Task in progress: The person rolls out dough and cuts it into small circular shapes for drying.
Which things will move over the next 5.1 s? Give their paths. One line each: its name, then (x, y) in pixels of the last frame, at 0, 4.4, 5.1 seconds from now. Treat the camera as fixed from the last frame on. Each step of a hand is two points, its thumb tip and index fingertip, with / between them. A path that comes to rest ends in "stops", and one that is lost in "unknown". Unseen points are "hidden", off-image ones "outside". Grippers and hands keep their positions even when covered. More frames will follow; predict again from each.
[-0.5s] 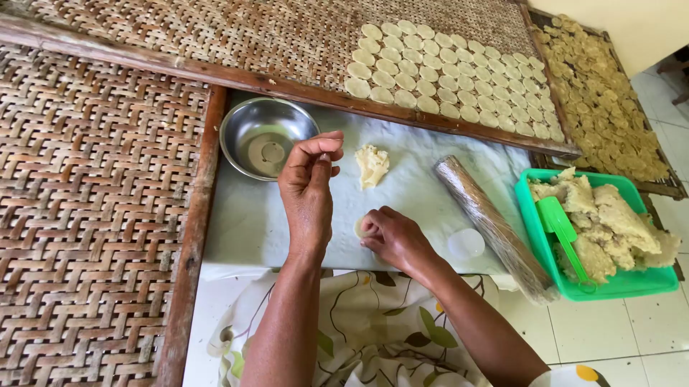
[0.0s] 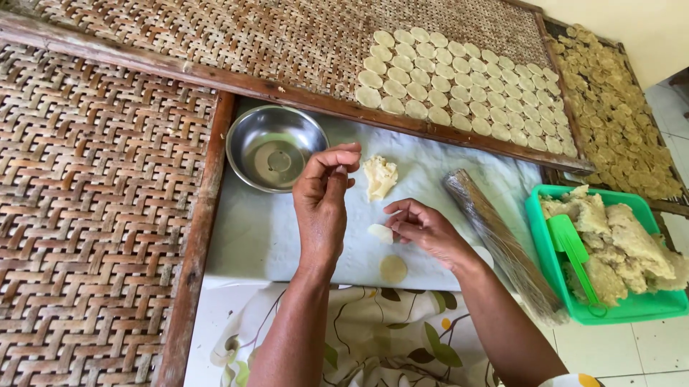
small round dough disc: (380, 232) (386, 38) (389, 43)
left hand: (341, 167)/(353, 160) (356, 225)/(359, 224) (332, 181)/(342, 178)
right hand: (393, 226)/(386, 214) (412, 47)/(400, 37) (400, 262)/(401, 253)

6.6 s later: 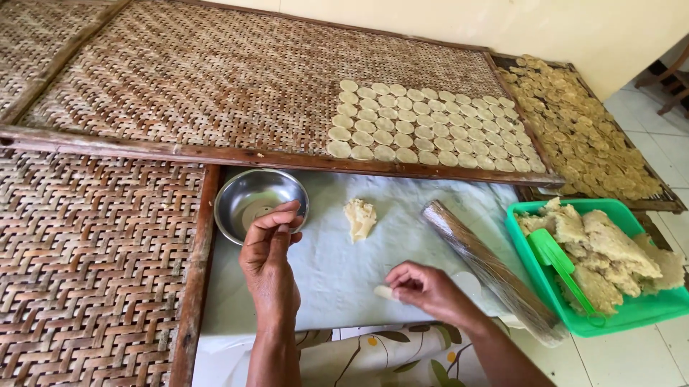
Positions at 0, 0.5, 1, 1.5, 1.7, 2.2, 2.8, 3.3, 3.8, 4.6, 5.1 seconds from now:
small round dough disc: (385, 292) (322, 153) (307, 142) (315, 142) stops
left hand: (284, 223)/(289, 216) (279, 213)/(285, 206) (269, 209)/(277, 201) (272, 209)/(281, 203) (273, 209)/(281, 203) (275, 212)/(283, 205) (306, 227)/(314, 211) (307, 228)/(314, 213) (336, 259)/(341, 240) outside/(429, 386) (361, 348)/(383, 343)
right hand: (395, 295)/(389, 284) (326, 144)/(325, 139) (317, 136)/(316, 129) (325, 136)/(323, 129) (328, 137)/(325, 132) (330, 136)/(319, 132) (253, 160)/(253, 151) (256, 159)/(258, 155) (226, 288)/(232, 275) (487, 305)/(482, 310) (445, 302)/(430, 284)

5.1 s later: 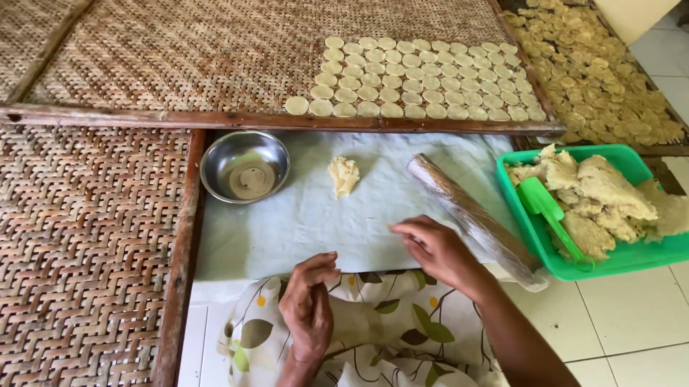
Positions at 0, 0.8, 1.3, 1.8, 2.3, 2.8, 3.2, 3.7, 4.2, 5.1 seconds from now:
lump of pale dough: (343, 175) (343, 175) (343, 175) (343, 175) (339, 177) (362, 217) (366, 212) stops
plastic-wrapped wooden rolling pin: (476, 220) (476, 220) (476, 220) (476, 220) (476, 220) (476, 220) (476, 220) (476, 220) (476, 220) (393, 216)
small white plastic round cutter: (433, 236) (433, 236) (433, 236) (433, 236) (433, 236) (433, 236) (433, 236) (441, 212) (458, 171) (457, 161)
left hand: (318, 278)/(333, 271) (301, 272)/(312, 259) (300, 271)/(310, 257) (301, 271)/(310, 257) (300, 273)/(310, 257) (299, 274)/(310, 261) (299, 276)/(312, 265) (298, 277)/(311, 268) (300, 279)/(312, 268) (342, 187)/(341, 156)
right hand: (408, 246)/(393, 229) (376, 181)/(351, 165) (392, 159)/(380, 144) (403, 160)/(391, 152) (342, 177)/(351, 162) (362, 215)/(373, 202) (406, 216)/(406, 191) (431, 225)/(432, 192) (450, 188)/(466, 160) (375, 213)/(372, 192)

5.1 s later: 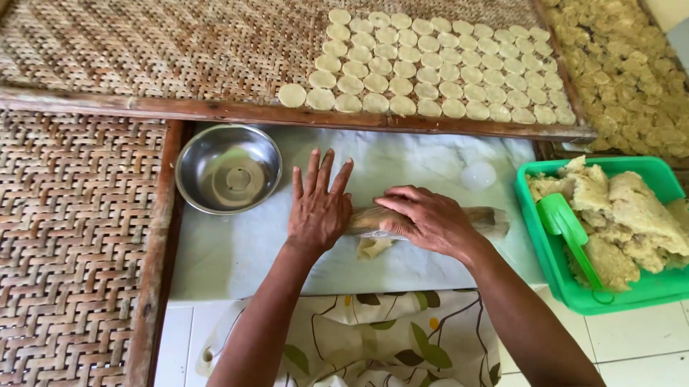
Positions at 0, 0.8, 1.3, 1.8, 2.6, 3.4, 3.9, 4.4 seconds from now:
plastic-wrapped wooden rolling pin: (401, 223) (398, 218) (400, 223) (403, 253) (394, 218) (412, 261) (408, 257) (403, 256)
left hand: (347, 195)/(346, 159) (344, 185)/(347, 139) (349, 212)/(336, 184) (352, 250)/(337, 217) (350, 211)/(335, 186) (367, 263)/(351, 231) (365, 262)/(349, 229) (354, 227)/(339, 203)
right hand: (383, 228)/(380, 201) (390, 191)/(387, 163) (394, 204)/(389, 180) (400, 242)/(402, 207) (383, 202)/(385, 163) (384, 211)/(384, 202) (384, 196)/(380, 197) (411, 220)/(407, 210)

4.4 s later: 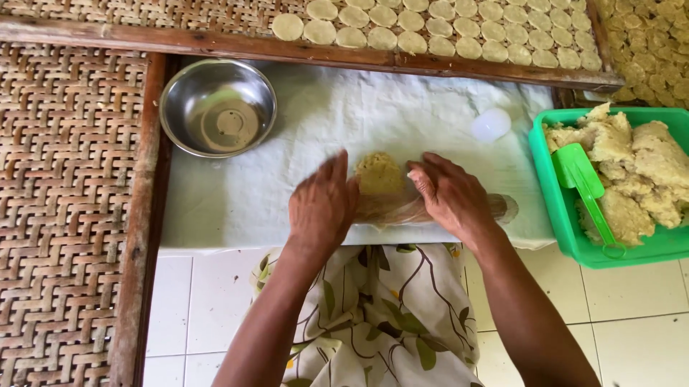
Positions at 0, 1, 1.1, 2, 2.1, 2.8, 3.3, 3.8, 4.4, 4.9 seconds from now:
lump of pale dough: (378, 178) (378, 178) (378, 178) (380, 213) (380, 208) (381, 180) stops
plastic-wrapped wooden rolling pin: (405, 210) (407, 208) (407, 218) (382, 163) (381, 164) (380, 194) (384, 192) (382, 195) (386, 192) (385, 207)
left hand: (356, 180)/(342, 155) (353, 197)/(340, 166) (363, 213)/(346, 178) (330, 226)/(305, 181) (330, 227)/(304, 182) (326, 238)/(313, 193) (352, 179)/(335, 139) (332, 177)/(324, 156) (335, 164)/(331, 120) (336, 194)/(324, 163)
right hand: (416, 175)/(412, 166) (413, 182)/(406, 149) (415, 194)/(411, 158) (385, 240)/(390, 233) (389, 223)/(393, 216) (444, 208)/(439, 198) (419, 164)/(413, 147) (426, 169)/(420, 145) (416, 156)/(407, 130) (424, 186)/(419, 155)

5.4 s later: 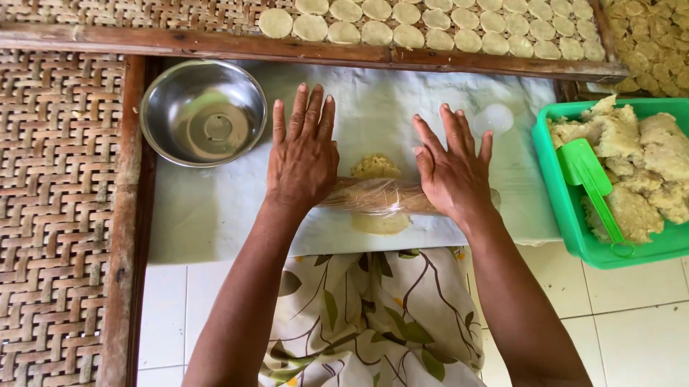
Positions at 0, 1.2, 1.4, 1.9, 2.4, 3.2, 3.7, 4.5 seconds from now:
plastic-wrapped wooden rolling pin: (385, 196) (390, 236) (388, 239) (389, 194) (395, 194) (398, 227) (396, 228) (395, 167)
left hand: (329, 144)/(327, 97) (368, 249)/(332, 195) (344, 268)/(341, 211) (366, 223)/(335, 161) (361, 187)/(336, 156) (365, 239)/(348, 194) (360, 237)/(341, 193) (350, 143)/(342, 97)
right hand: (421, 151)/(417, 118) (414, 217)/(414, 174) (414, 266)/(399, 209) (404, 205)/(400, 160) (404, 156)/(388, 128) (425, 208)/(421, 171) (418, 218)/(421, 178) (406, 119)/(401, 90)

